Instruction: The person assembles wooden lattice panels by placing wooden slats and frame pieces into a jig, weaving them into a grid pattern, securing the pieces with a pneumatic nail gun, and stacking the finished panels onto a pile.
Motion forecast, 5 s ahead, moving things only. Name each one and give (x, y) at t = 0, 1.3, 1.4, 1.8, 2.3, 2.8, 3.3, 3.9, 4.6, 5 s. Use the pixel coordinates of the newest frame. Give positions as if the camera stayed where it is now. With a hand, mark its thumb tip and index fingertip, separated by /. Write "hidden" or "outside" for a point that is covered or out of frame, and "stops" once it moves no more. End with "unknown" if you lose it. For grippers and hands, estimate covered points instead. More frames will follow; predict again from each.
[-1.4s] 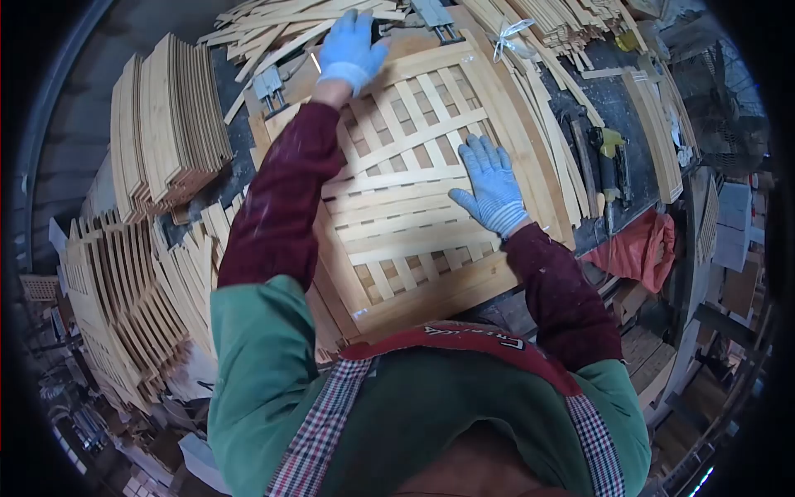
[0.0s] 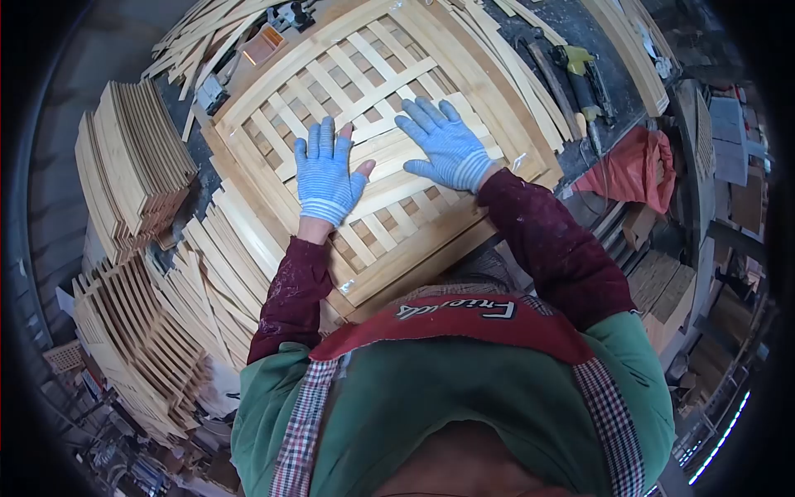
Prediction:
left hand: (368, 162)/(346, 125) (367, 130)/(353, 119) (363, 133)/(354, 120) (325, 144)/(318, 128) (350, 156)/(320, 134) (370, 179)/(327, 149) (368, 176)/(332, 144) (372, 170)/(342, 137) (419, 165)/(405, 147) (409, 156)/(402, 141)
right hand: (410, 161)/(403, 116) (422, 113)/(418, 96) (423, 112)/(419, 97) (425, 114)/(416, 98) (434, 113)/(418, 100) (438, 121)/(424, 108) (429, 111)/(417, 89) (410, 123)/(404, 82) (461, 187)/(467, 155) (469, 172)/(474, 147)

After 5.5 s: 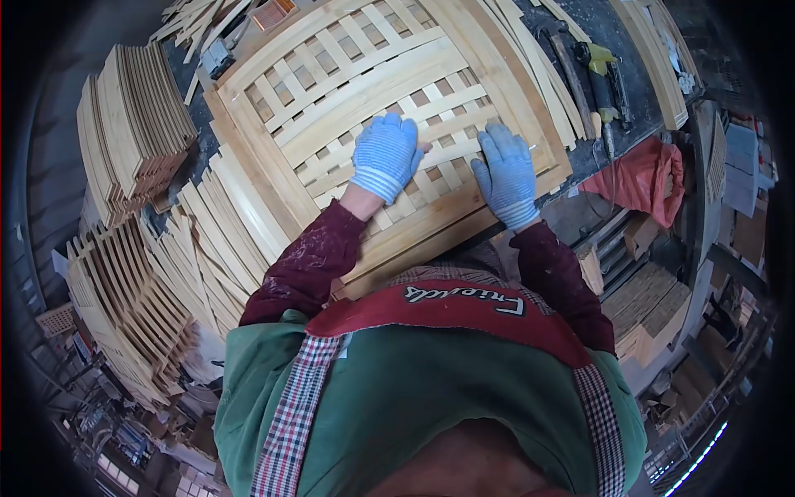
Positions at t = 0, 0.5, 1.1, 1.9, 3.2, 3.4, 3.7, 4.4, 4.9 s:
wooden lattice panel: (379, 118) (379, 118) (379, 118) (379, 118) (111, 350) (109, 359) (114, 344) (102, 338) (102, 338)
left hand: (427, 147)/(406, 134) (431, 167)/(417, 160) (367, 140)/(348, 126) (374, 153)/(347, 138) (147, 437)/(146, 430) (142, 430)/(142, 425) (136, 400)/(140, 396) (151, 385)/(140, 393) (143, 373)/(129, 378)
right hand: (478, 161)/(483, 135) (497, 141)/(493, 128) (483, 100)/(477, 92) outside (75, 305)/(78, 287) (80, 325)/(82, 306) (90, 334)/(92, 323) (145, 384)/(138, 365) (536, 97)/(548, 74)

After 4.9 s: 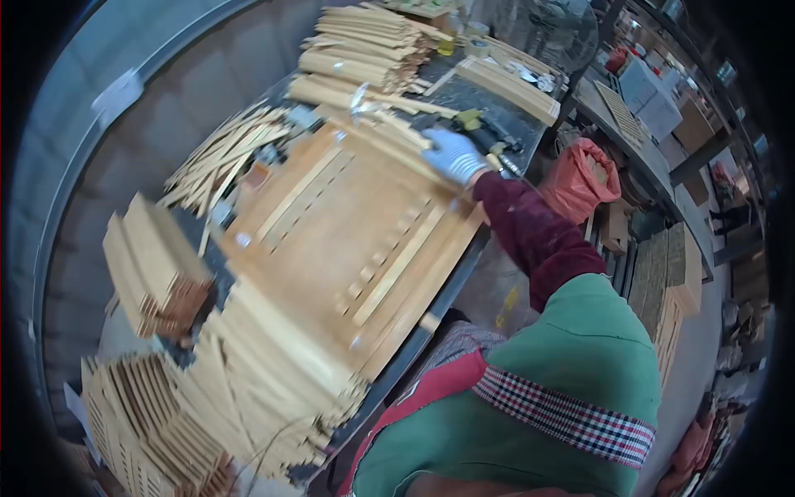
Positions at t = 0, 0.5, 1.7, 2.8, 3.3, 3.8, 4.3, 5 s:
long slotted wooden frame rail: hidden (505, 86) (291, 191) (275, 181) (275, 181) (275, 181) (275, 181) hidden
long slotted wooden frame rail: hidden (498, 97) (303, 210) (299, 272) (364, 284) (422, 292) (435, 294) (435, 294)
wide wooden frame board: hidden hidden hidden hidden hidden hidden (136, 280) (357, 170)
wide wooden frame board: hidden hidden hidden hidden hidden hidden (131, 284) (340, 232)
left hand: (170, 467)/(153, 472) (246, 237)/(226, 231) (341, 184)/(337, 189) (310, 281)/(303, 275) unknown
right hand: (424, 155)/(425, 140) (530, 108)/(531, 96) (368, 163)/(349, 159) (294, 201)/(274, 207) unknown

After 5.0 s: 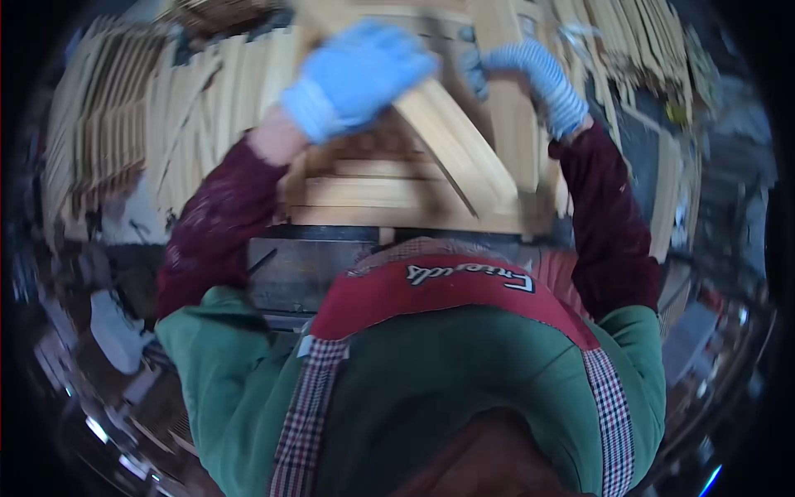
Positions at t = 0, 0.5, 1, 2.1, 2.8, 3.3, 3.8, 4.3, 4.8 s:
wide wooden frame board: (503, 75) (575, 98) (551, 98) (532, 89) (530, 87) (531, 86) (539, 95) stops
wide wooden frame board: (410, 99) (373, 198) (370, 205) (356, 159) (314, 82) (320, 91) (331, 79) stops
left hand: (382, 91)/(424, 58) (380, 212)/(390, 178) (381, 203)/(388, 181) (353, 169)/(355, 136) (335, 35)/(306, 13) (344, 45)/(315, 19) (345, 57)/(321, 33) (547, 123)/(547, 100) (575, 127)/(571, 115)
right hand: (491, 56)/(476, 55) (542, 103)/(565, 103) (521, 106)/(555, 104) (514, 108)/(552, 101) (518, 110)/(549, 99) (518, 110)/(549, 98) (588, 109)/(563, 97) (599, 81)/(550, 56) (614, 88)/(571, 73)

